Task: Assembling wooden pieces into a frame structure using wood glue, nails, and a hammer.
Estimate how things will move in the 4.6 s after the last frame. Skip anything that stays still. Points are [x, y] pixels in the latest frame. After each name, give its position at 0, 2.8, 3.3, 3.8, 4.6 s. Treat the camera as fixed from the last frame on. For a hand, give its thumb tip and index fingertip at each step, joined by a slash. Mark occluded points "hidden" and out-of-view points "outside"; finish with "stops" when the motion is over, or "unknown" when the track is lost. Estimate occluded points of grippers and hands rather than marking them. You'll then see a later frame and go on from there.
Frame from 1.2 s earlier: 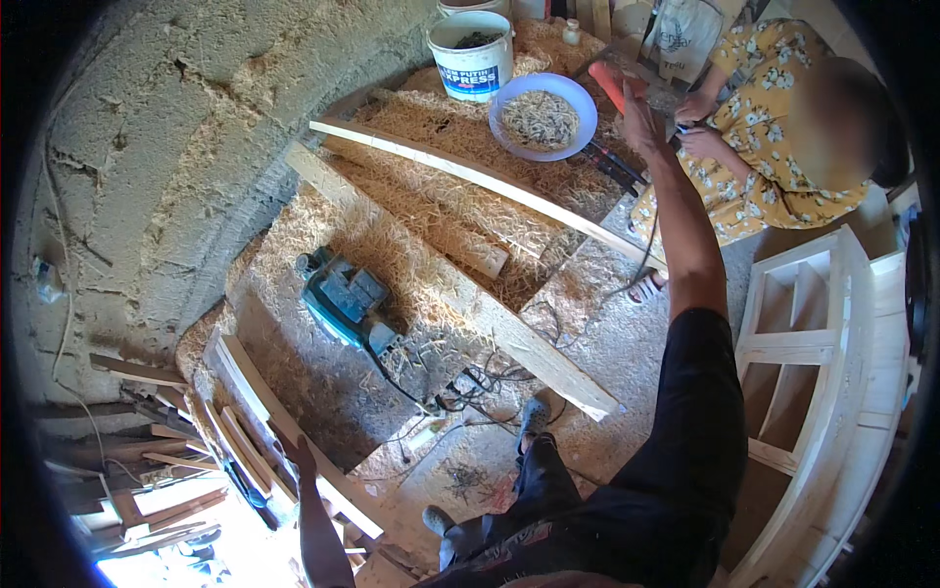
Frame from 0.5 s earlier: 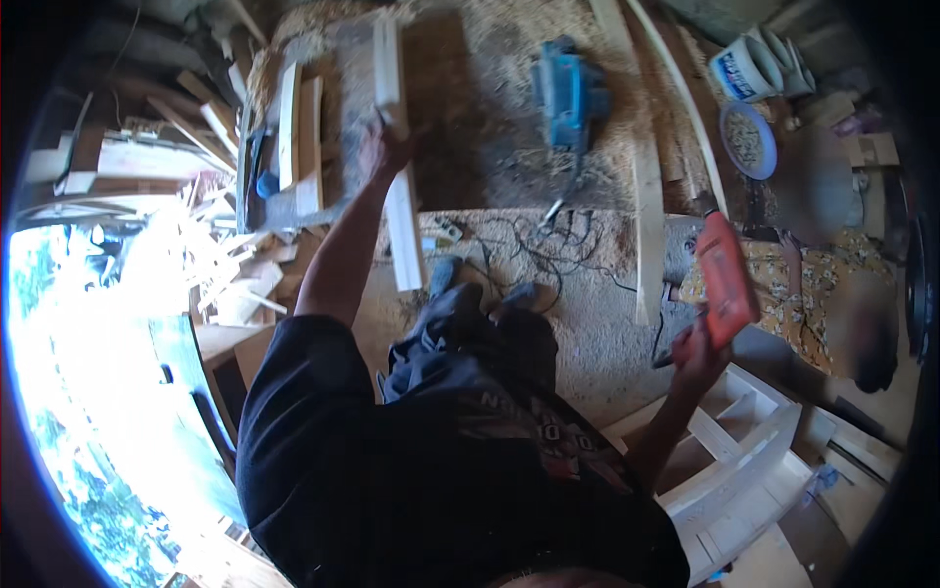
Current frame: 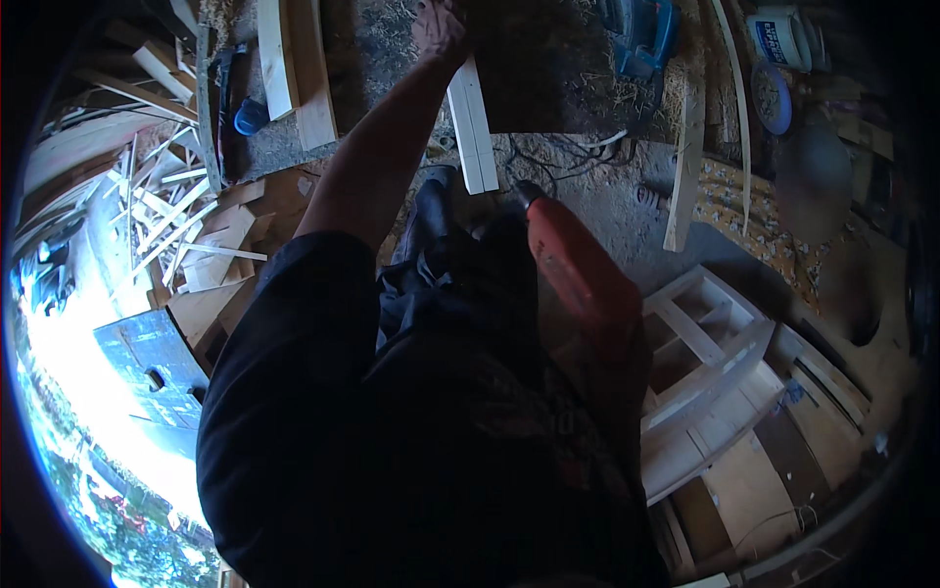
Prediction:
red electric drill: [583, 276] hidden [656, 195] [670, 150] [661, 121]
pair of long curved wooden pieces: [463, 88] [499, 95] [535, 93] [554, 76] [567, 65]
left hand: [485, 15]/outside outside outside outside outside

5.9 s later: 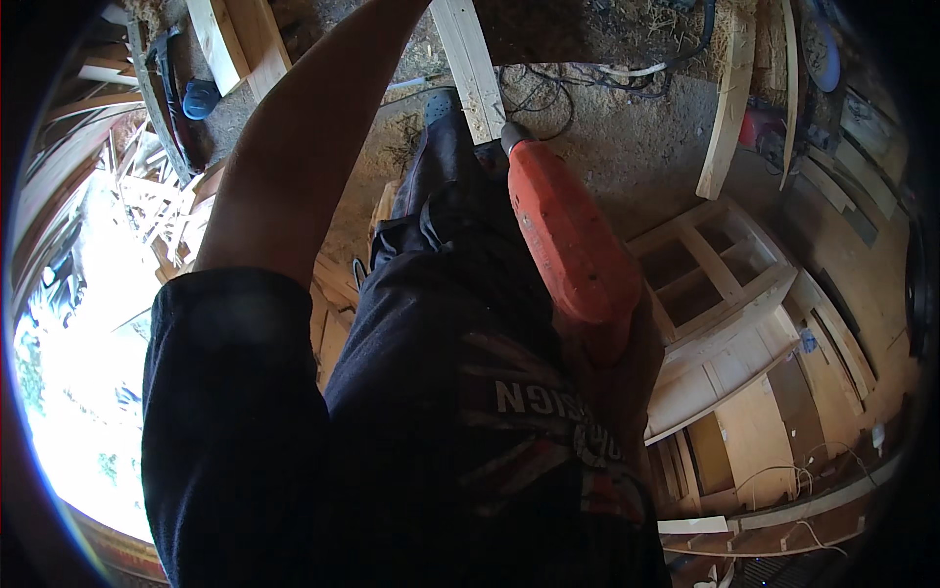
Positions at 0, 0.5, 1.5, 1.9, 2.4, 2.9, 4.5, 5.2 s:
red electric drill: [573, 238] [568, 234] [537, 193] [580, 254] [570, 258] [558, 256] [640, 294] [654, 296]
pair of long curved wooden pieces: [466, 56] [464, 58] [466, 56] [464, 60] [468, 62] [468, 63] [456, 17] hidden
right hand: [566, 322]/[622, 248] [563, 306]/[606, 245] [539, 265]/[578, 195] [569, 333]/[624, 273] [556, 341]/[615, 271] [546, 338]/[605, 263] [614, 368]/[662, 322] [612, 326]/[654, 288]

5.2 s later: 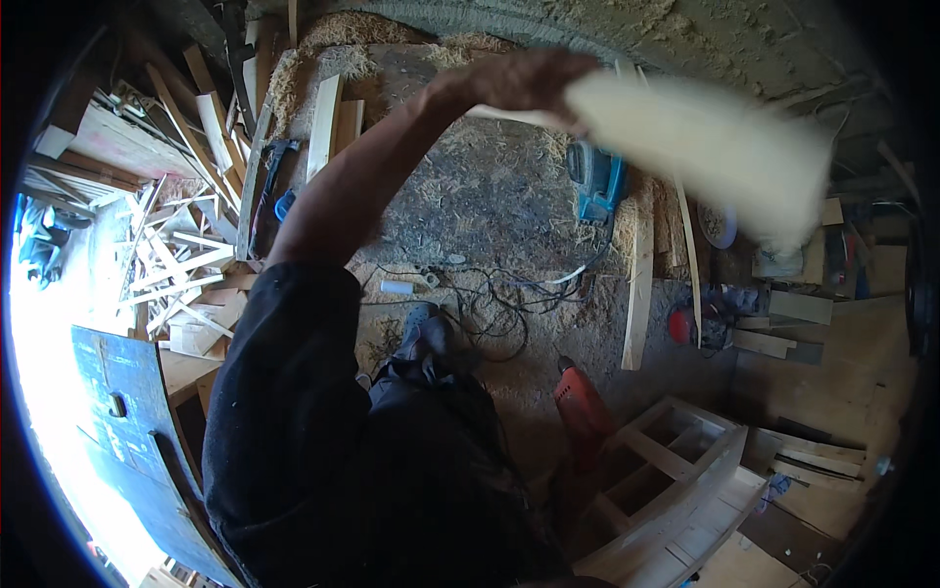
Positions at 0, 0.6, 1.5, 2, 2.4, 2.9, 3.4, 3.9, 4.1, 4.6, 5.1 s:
red electric drill: [583, 415] [580, 407] [523, 345] [525, 338] [523, 344] [511, 328] [505, 325] [529, 360] [526, 350] [526, 347] hidden
pair of long curved wooden pieces: [632, 118] [466, 214] [474, 247] [474, 254] [477, 256] [476, 255] [477, 252] [476, 262] stops
left hand: [575, 131]/[593, 88] [461, 185]/[480, 159] [489, 170]/[457, 136] stops
right hand: [551, 438]/[583, 414] [546, 440]/[580, 412] [521, 392]/[554, 364] [519, 377]/[553, 349] [520, 378]/[559, 355] [508, 358]/[540, 335] [512, 358]/[542, 336] [534, 390]/[564, 365] [531, 378]/[560, 354] [526, 372]/[550, 349] unknown

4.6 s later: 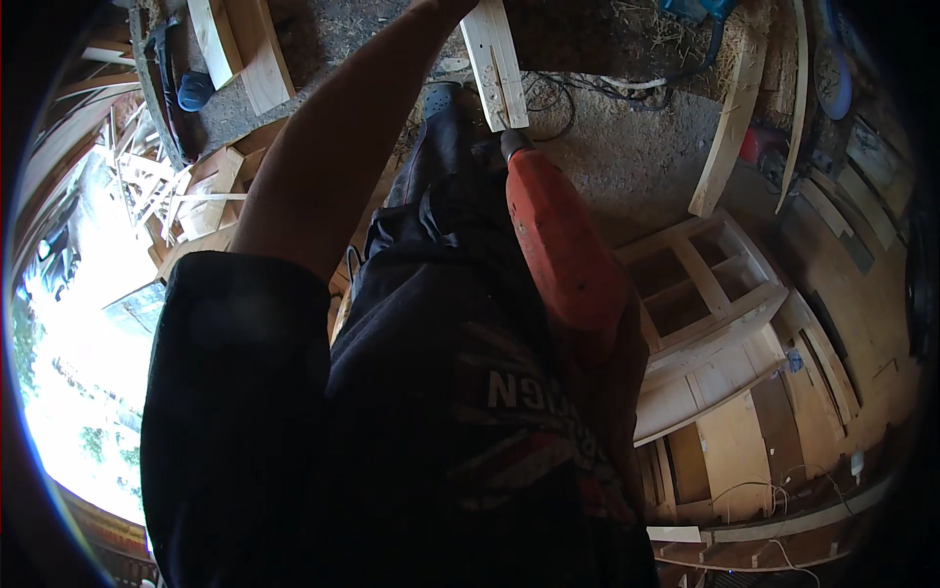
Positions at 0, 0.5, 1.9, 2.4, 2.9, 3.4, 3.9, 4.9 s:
red electric drill: [566, 243] hidden [595, 233] [588, 231] [566, 197] [562, 185] [595, 251] [570, 221]

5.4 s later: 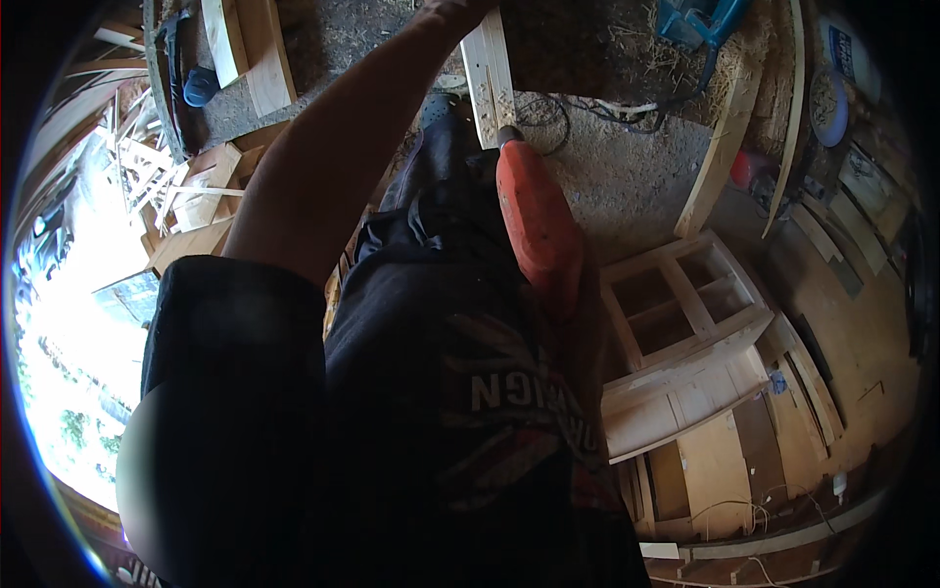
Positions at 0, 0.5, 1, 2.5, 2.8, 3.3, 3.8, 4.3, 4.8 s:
red electric drill: [538, 218] [717, 343] [693, 57] outside stops
pair of long curved wooden pieces: [486, 66] outside [355, 24] [270, 196] [332, 239] [340, 274] [343, 229] [356, 285] [329, 271]
pair of short wooden boards: [248, 47] [248, 47] [248, 47] [248, 47] [248, 47] [248, 47] [248, 47] [248, 47] outside
left hand: outside outside [366, 34]/outside [270, 190]/[256, 201] [430, 204]/[430, 201] [438, 220]/[430, 218] [428, 259]/[414, 253] [366, 263]/[361, 255] [359, 275]/[334, 278]
right hand: [526, 289]/[576, 245] [679, 418]/[692, 369] [666, 133]/[706, 71] [363, 202]/[323, 164] [390, 228]/[354, 203] [385, 252]/[347, 239] [378, 216]/[356, 188] [323, 278]/[301, 263] outside

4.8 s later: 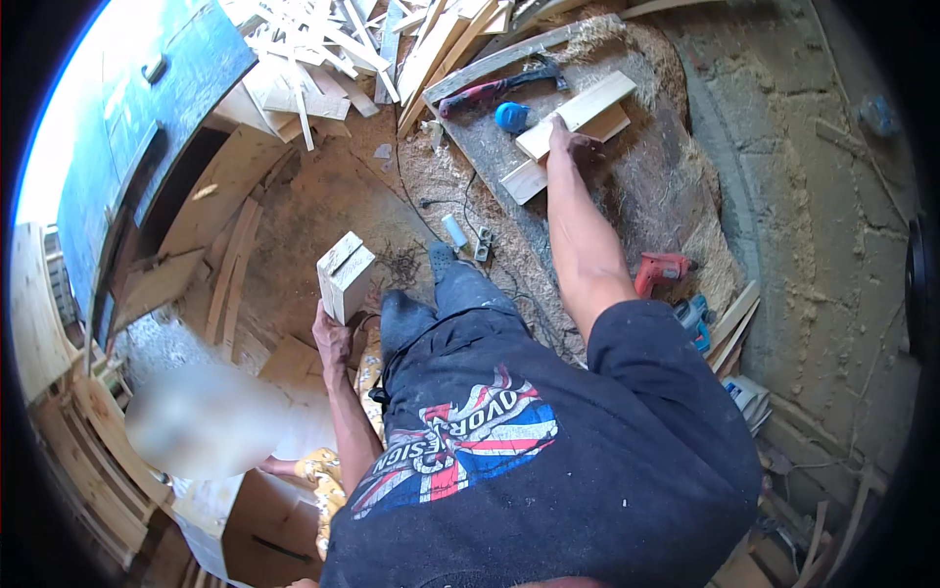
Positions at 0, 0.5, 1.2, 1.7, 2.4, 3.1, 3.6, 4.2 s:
pair of long curved wooden pieces: [345, 279] [358, 288] [223, 322] [280, 280] [303, 272] [308, 261] [311, 253] [312, 252]
pair of short wooden boards: [574, 129] [577, 130] [635, 121] [368, 160] [376, 184] stops
pile of nails: [397, 268] [397, 268] [397, 268] [397, 268] [397, 268] [412, 268] [404, 241] [394, 244]
left hand: [363, 309]/[340, 287] [367, 324]/[343, 314] [277, 332]/[253, 331] [295, 289]/[285, 278] [320, 244]/[301, 231] [309, 273]/[298, 264] [309, 266]/[296, 258] [315, 260]/[303, 252]
right hand: [560, 114]/[611, 149] [536, 121]/[579, 144] [610, 107]/[621, 114] [379, 189]/[389, 155] [383, 211]/[371, 206] [409, 260]/[400, 262] [423, 279]/[420, 282] [401, 246]/[389, 245]

